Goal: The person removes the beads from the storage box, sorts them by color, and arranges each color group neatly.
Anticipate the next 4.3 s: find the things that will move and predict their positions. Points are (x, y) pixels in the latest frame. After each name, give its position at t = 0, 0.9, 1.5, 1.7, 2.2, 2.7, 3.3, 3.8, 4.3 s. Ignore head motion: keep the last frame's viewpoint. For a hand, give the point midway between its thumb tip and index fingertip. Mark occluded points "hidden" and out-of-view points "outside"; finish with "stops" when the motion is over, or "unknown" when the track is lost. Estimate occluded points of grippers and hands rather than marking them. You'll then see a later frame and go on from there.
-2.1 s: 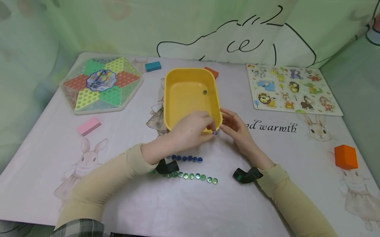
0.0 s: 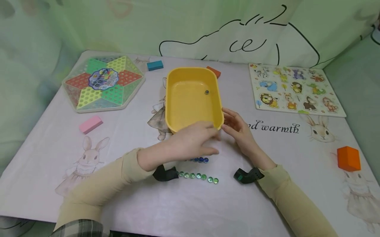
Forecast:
blue glass bead: (207, 92) hidden hidden hidden hidden (226, 125) (216, 159) stops
left hand: (227, 145) (217, 90) (216, 91) (216, 93) (224, 93) (233, 127) (224, 159) (222, 162) (222, 161)

